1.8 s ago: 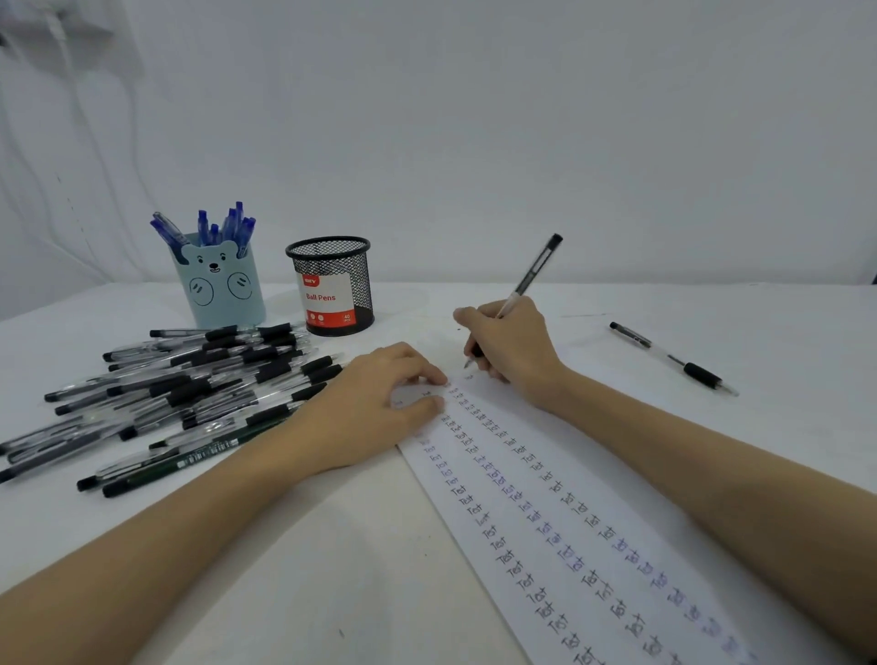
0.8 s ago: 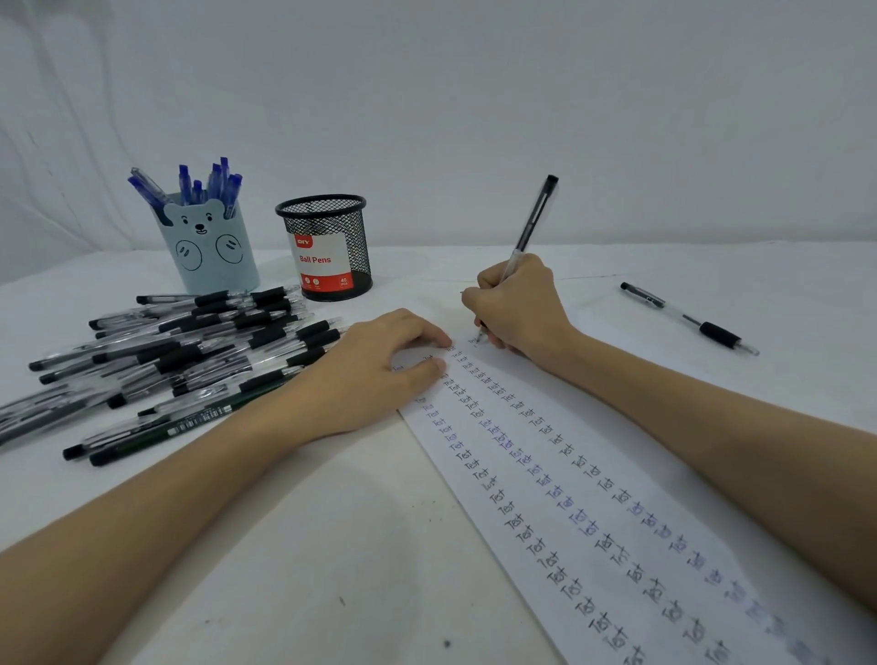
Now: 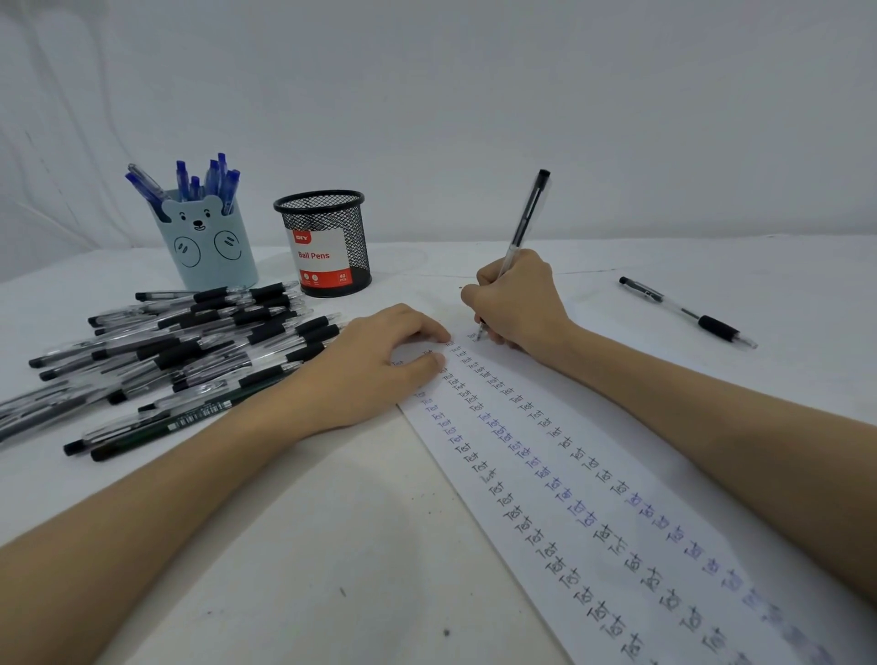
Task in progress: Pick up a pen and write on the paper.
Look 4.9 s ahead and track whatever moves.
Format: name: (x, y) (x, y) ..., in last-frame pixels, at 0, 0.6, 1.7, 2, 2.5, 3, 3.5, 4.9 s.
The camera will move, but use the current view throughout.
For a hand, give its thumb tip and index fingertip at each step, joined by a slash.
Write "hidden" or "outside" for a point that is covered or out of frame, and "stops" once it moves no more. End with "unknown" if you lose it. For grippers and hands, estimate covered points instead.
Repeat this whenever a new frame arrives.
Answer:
clear pen with black grip: (514, 251) (530, 247) (544, 266) (601, 288) (681, 309) (678, 325) stops
clear pen with black grip: hidden hidden hidden hidden hidden hidden (264, 366) (579, 218)
left hand: (444, 350)/(458, 332) (443, 351)/(459, 334) (483, 388)/(476, 333) (475, 366)/(486, 340) (472, 366)/(480, 343) (289, 358)/(307, 342) (238, 387)/(261, 367) (472, 353)/(468, 343)
right hand: (483, 295)/(499, 299) (492, 289)/(505, 295) (534, 249)/(522, 260) (601, 287)/(606, 282) (668, 295)/(671, 295) (381, 249)/(379, 259) (334, 323)/(319, 330) (612, 109)/(607, 221)

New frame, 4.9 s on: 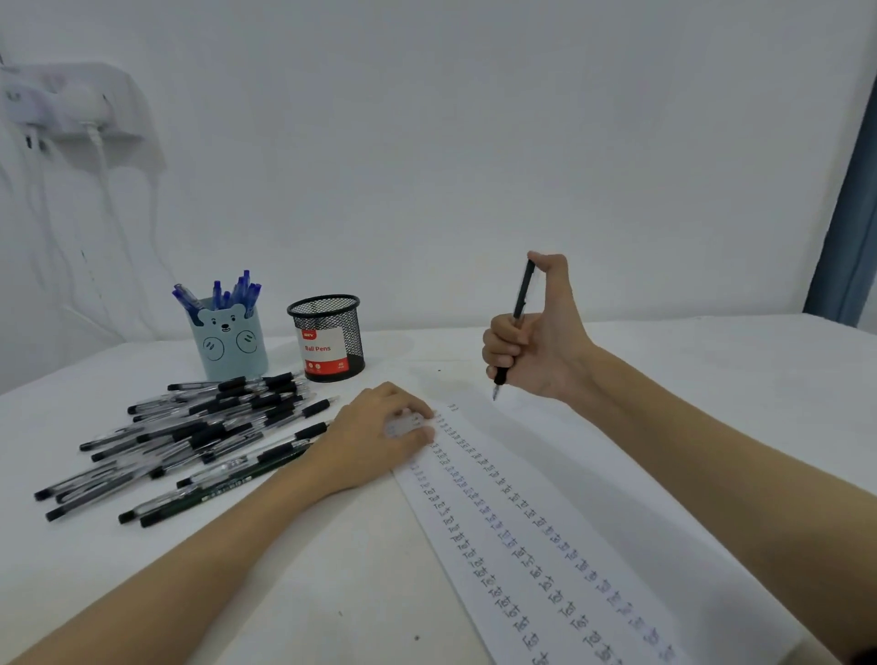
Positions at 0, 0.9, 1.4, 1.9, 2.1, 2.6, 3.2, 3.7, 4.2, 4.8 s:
clear pen with black grip: (514, 325) (483, 346) (482, 350) (476, 349) (478, 349) (478, 347) (478, 348) (516, 345) (507, 352) (551, 382)
left hand: (442, 428)/(441, 419) (413, 428)/(427, 421) (417, 427)/(426, 422) (417, 428)/(426, 422) (419, 428)/(426, 420) (418, 428)/(427, 420) (418, 429)/(425, 421) (435, 438)/(437, 423) (434, 436)/(436, 422) (449, 443)/(454, 428)
right hand: (528, 254)/(533, 328) (442, 355)/(445, 388) (457, 387)/(471, 387) (454, 385)/(473, 390) (457, 383)/(475, 390) (455, 378)/(468, 379) (460, 380)/(472, 381) (500, 324)/(508, 333) (499, 318)/(501, 340) (539, 377)/(550, 370)

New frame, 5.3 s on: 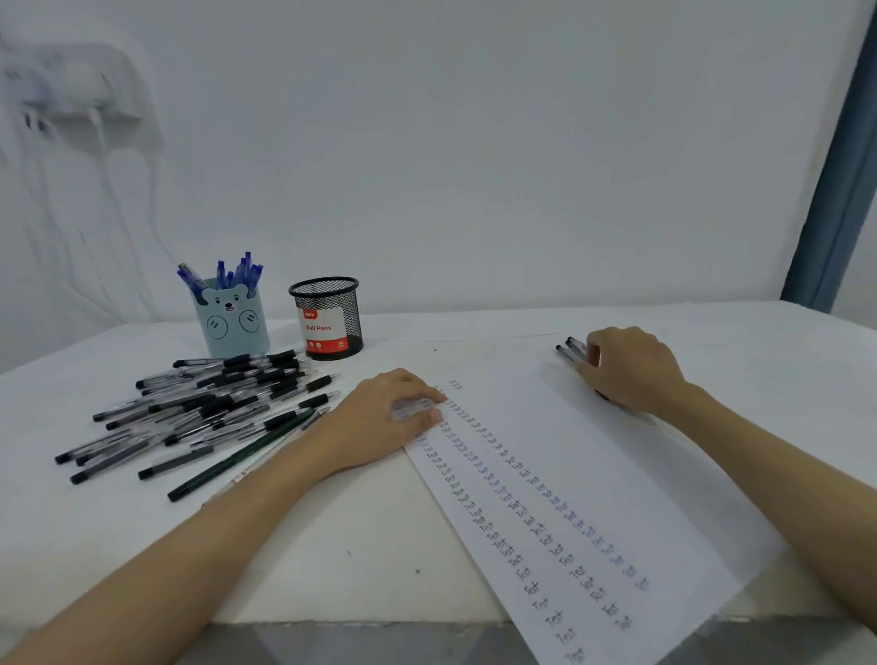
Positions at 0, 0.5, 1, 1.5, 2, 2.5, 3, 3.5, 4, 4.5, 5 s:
slim translucent white pen: (267, 454) (267, 454) (272, 463) (499, 315) (491, 314) (484, 326) (477, 326) (479, 325) (480, 325) (492, 323) (504, 319)
left hand: (444, 410)/(450, 399) (253, 409)/(273, 408) (186, 441)/(220, 426) (346, 394)/(370, 396) (412, 398)/(423, 396) (411, 399)/(422, 396) (412, 400)/(422, 399) (412, 400)/(421, 397) (412, 400)/(422, 396) (412, 398)/(422, 396) (413, 391)/(423, 387)
right hand: (576, 349)/(598, 364) (381, 377)/(371, 387) (307, 420)/(271, 427) (477, 323)/(491, 321) (453, 318)/(456, 358) (462, 357)/(477, 354) (464, 357)/(473, 353) (467, 355)/(476, 352) (470, 356)/(477, 352) (478, 356)/(485, 351) (463, 352)/(471, 334)

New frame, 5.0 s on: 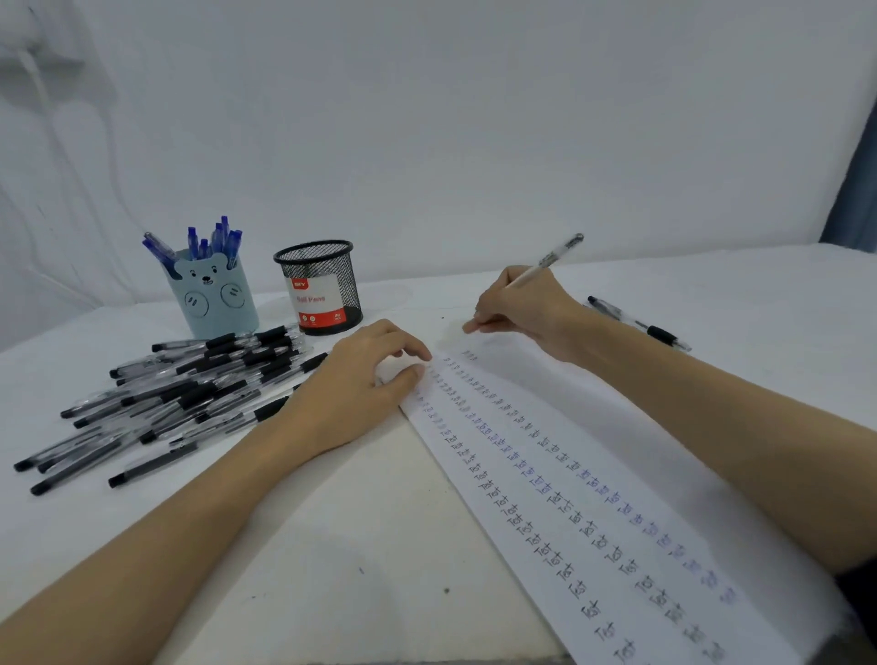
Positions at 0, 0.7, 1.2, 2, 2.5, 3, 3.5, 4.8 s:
slim translucent white pen: (525, 277) outside outside hidden hidden hidden hidden hidden
left hand: (423, 365)/(434, 360) outside outside outside outside outside (250, 411)/(273, 417) (426, 344)/(437, 341)
right hand: (477, 317)/(486, 297) outside outside outside outside outside (393, 339)/(416, 361) (545, 293)/(547, 284)

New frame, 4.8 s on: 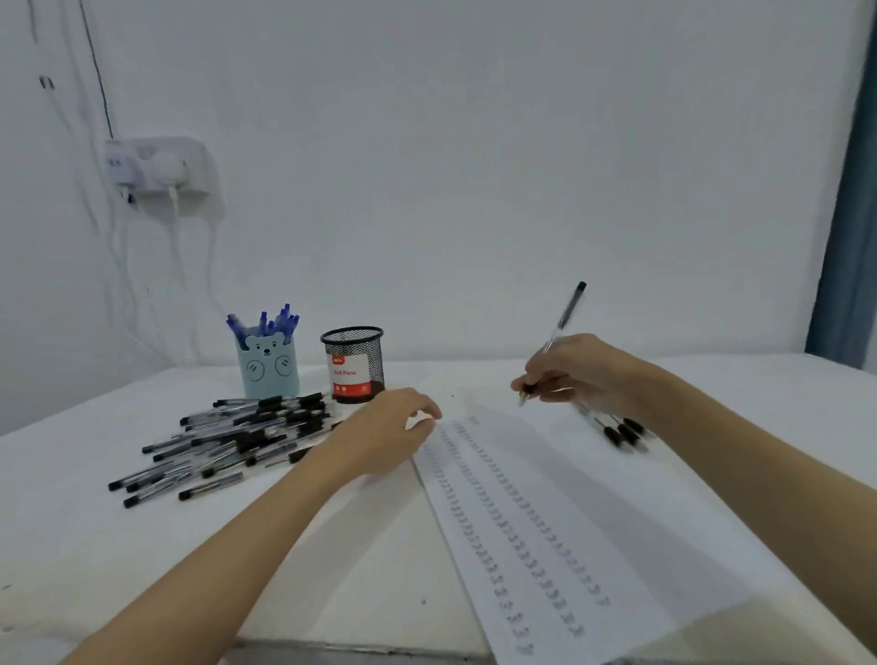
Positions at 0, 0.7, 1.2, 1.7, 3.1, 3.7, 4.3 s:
clear pen with black grip: (552, 343) (505, 338) (507, 355) (495, 376) (490, 381) (492, 381) (521, 372)
left hand: (433, 414)/(443, 412) (462, 424)/(454, 431) (445, 423)/(466, 418) (449, 423)/(463, 410) (451, 423)/(462, 411) (450, 423)/(462, 412) (467, 428)/(476, 421)
right hand: (528, 379)/(529, 372) (515, 274)/(524, 334) (507, 326)/(472, 372) (470, 401)/(486, 418) (477, 408)/(493, 410) (479, 407)/(494, 410) (516, 339)/(520, 355)

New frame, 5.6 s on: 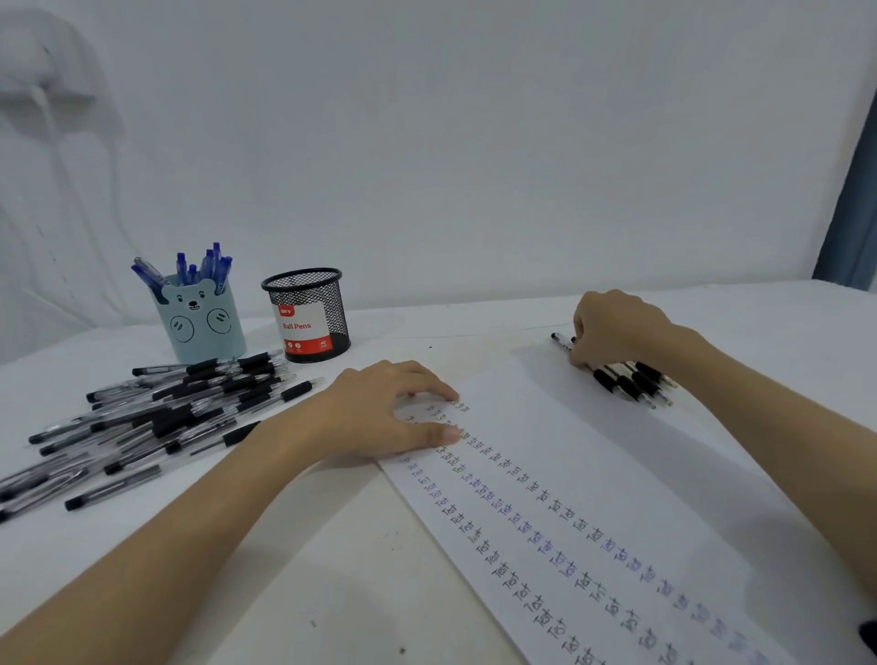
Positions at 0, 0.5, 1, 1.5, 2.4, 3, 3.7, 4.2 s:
clear pen with black grip: (249, 410) (248, 412) (247, 414) (366, 360) (539, 312) (570, 307) (509, 319) (494, 313)
left hand: (470, 435)/(470, 398) (404, 414)/(409, 395) (364, 439)/(377, 417) (363, 431)/(374, 411) (433, 406)/(442, 400) (439, 402)/(450, 387) (433, 415)/(441, 387) (432, 402)/(442, 379)
right hand: (591, 356)/(588, 343) (435, 322)/(440, 332) (319, 369)/(298, 377) (428, 330)/(410, 344) (496, 296)/(532, 329) (572, 205)/(595, 294) (465, 311)/(465, 341) (433, 334)/(447, 374)

